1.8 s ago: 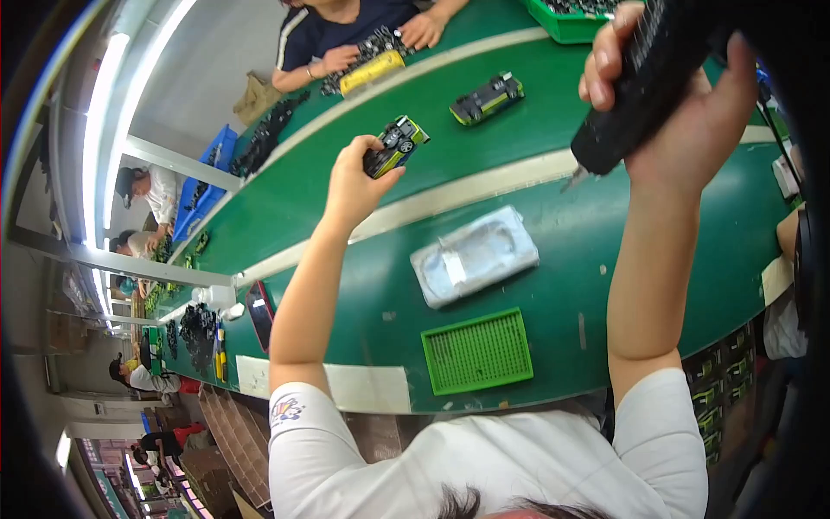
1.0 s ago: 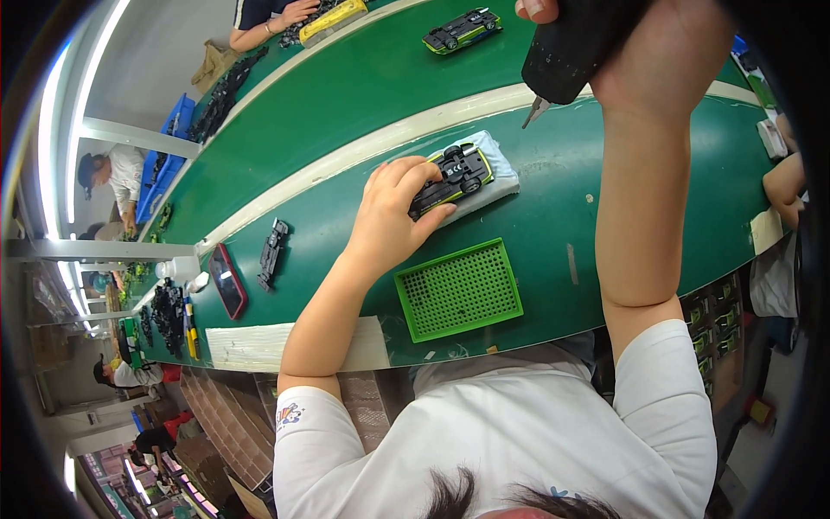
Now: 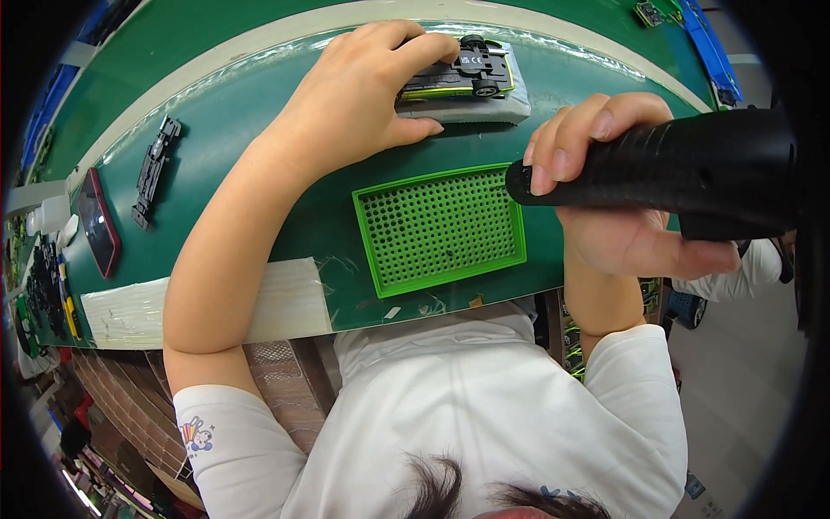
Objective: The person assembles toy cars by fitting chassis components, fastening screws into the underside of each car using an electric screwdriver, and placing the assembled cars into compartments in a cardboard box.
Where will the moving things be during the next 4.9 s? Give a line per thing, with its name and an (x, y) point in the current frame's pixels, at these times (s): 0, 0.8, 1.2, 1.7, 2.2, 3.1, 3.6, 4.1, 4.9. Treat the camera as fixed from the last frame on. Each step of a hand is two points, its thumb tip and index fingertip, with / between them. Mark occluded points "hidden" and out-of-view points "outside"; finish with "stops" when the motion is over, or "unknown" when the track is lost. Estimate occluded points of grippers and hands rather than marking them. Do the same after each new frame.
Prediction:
lime green and black toy car: (444, 71) (442, 73) (445, 67) (438, 74) (449, 73) (491, 44) (487, 47) (464, 69) (447, 70)
black electric screwdriver: (661, 166) (663, 164) (685, 154) outside outside hidden hidden (718, 106) (684, 170)
left hand: (418, 113)/(442, 53) (418, 115)/(440, 53) (420, 111)/(443, 52) (411, 126)/(438, 63) (425, 122)/(439, 66) (494, 52)/(484, 23) (487, 66)/(481, 40) (473, 95)/(469, 53) (443, 93)/(440, 60)
right hand: (726, 306)/(610, 122) (709, 317)/(595, 129) (747, 293)/(635, 108) (785, 182)/outside (742, 93)/outside unknown

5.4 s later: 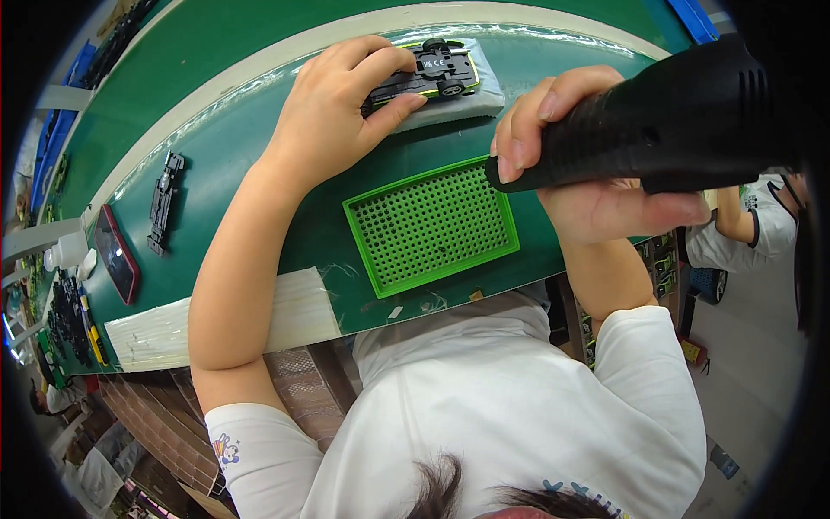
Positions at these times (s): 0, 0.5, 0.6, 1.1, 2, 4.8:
lime green and black toy car: (412, 75) (399, 79) (399, 79) (399, 79) (399, 83) (176, 1)
black electric screwdriver: (638, 127) (643, 125) (643, 125) (626, 27) outside hidden
left hand: (409, 99)/(404, 65) (309, 32)/outside (299, 37)/(300, 11) (375, 129)/(322, 62) (377, 129)/(340, 69) (158, 31)/(158, 19)

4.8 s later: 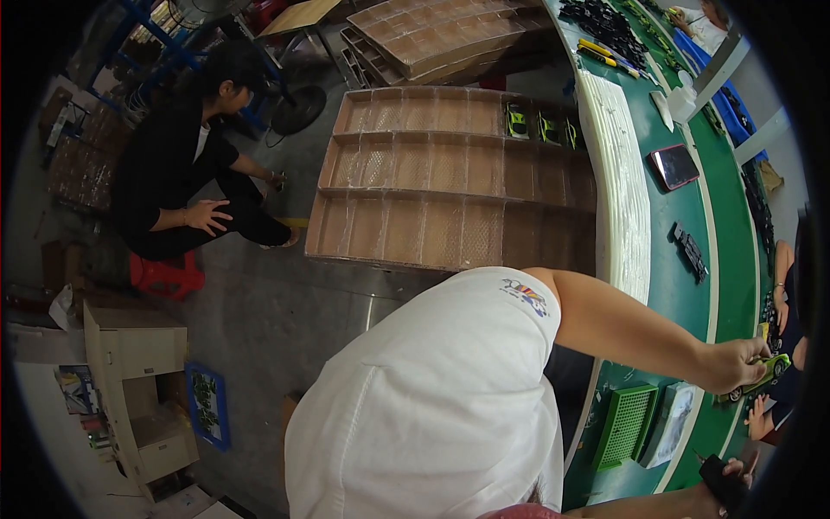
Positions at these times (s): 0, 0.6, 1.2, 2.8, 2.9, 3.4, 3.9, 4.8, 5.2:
lime green and black toy car: (756, 378) (732, 413) (736, 388) (481, 123) (484, 125) (539, 145) stops
black plastic chassis plate: (689, 252) (689, 252) (689, 252) (689, 252) (689, 252) (689, 252) (689, 252) (722, 327) (716, 383)
left hand: (754, 380)/(757, 369) (750, 376)/(751, 390) (749, 349)/(748, 381) (487, 110)/(467, 101) (477, 107)/(458, 94) (531, 57)/(523, 52) (701, 247)/(705, 237) (730, 307)/(724, 332) (730, 352)/(713, 393)

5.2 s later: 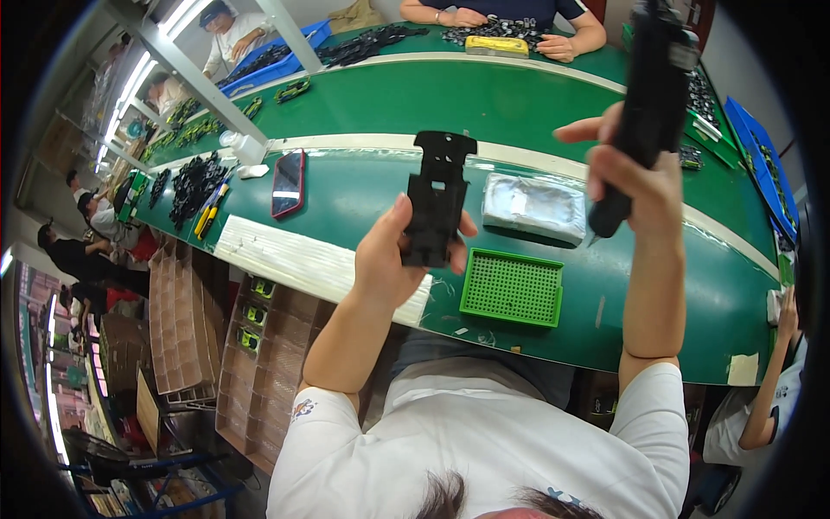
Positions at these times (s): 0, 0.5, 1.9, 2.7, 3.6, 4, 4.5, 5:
black electric screwdriver: (642, 123) (593, 140) (549, 149) (575, 142) (499, 130) (519, 140) (541, 127) (522, 135)
black plastic chassis plate: (437, 199) (499, 229) (487, 221) (499, 215) (400, 206) (456, 214) (404, 195) (363, 193)
left hand: (391, 191)/(453, 197) (453, 215)/(520, 228) (430, 200)/(508, 205) (439, 206)/(508, 207) (417, 227)/(374, 177) (437, 237)/(437, 212) (397, 218)/(405, 210) (353, 205)/(361, 194)
right hand: (591, 149)/(593, 134) (534, 175)/(550, 167) (515, 150)/(516, 157) (534, 151)/(542, 157) (466, 171)/(471, 138) (482, 183)/(502, 160) (499, 164)/(518, 153) (485, 159)/(493, 143)

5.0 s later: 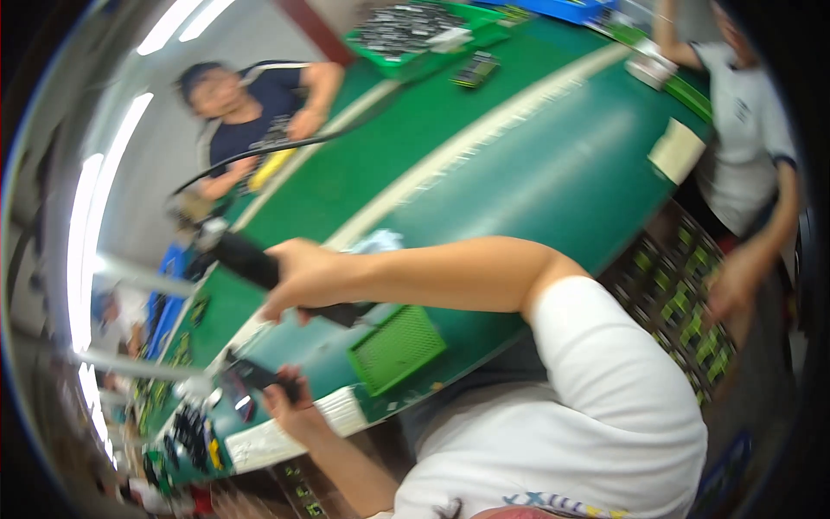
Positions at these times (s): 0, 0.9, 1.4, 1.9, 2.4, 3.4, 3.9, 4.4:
black electric screwdriver: (275, 275) (270, 260) (276, 279) (283, 268) (290, 268) (307, 244) (310, 216) (313, 229)
black plastic chassis plate: (262, 376) (277, 361) (280, 370) (287, 360) (296, 358) (299, 335) (298, 337) (345, 489)
left hand: (264, 388)/(265, 374) (284, 365)/(284, 362) (287, 370)/(286, 369) (293, 370)/(296, 364) (295, 368)/(303, 362) (311, 347)/(309, 343) (313, 348)/(310, 348) (366, 485)/(353, 497)
right hand: (264, 321)/(267, 298) (260, 304)/(265, 280) (263, 315)/(263, 292) (275, 314)/(280, 289) (277, 308)/(284, 287) (290, 274)/(296, 261) (303, 233)/(305, 229) (302, 246)/(308, 237)

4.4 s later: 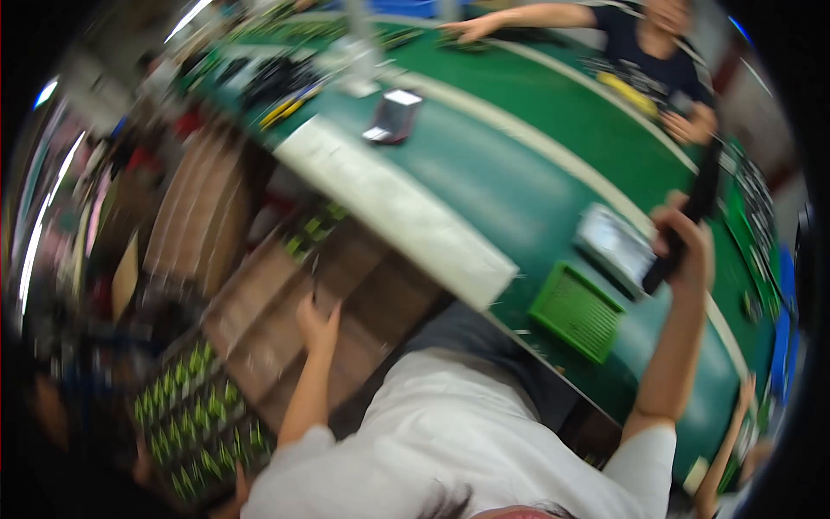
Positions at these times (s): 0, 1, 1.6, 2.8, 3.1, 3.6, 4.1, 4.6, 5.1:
black electric screwdriver: (687, 218) (674, 205) (679, 214) (659, 198) (659, 201) (647, 186) (656, 201) (696, 215) (660, 189)
black plastic chassis plate: (315, 279) (315, 293) (311, 324) (248, 272) (340, 193) (524, 93) (530, 128) (474, 113) (506, 111)
left hand: (333, 300)/(308, 291) (309, 313)/(306, 298) (308, 340)/(301, 327) (246, 288)/(253, 281) (318, 231)/(328, 203) (501, 84)/(509, 106) (515, 113)/(514, 135) (460, 106)/(470, 110) (506, 113)/(505, 124)
right hand: (675, 209)/(669, 204) (653, 193)/(646, 189) (670, 191)/(656, 184) (637, 200)/(634, 192) (635, 201)/(636, 198) (627, 184)/(625, 172) (636, 194)/(637, 185) (670, 201)/(666, 205) (642, 183)/(639, 178)

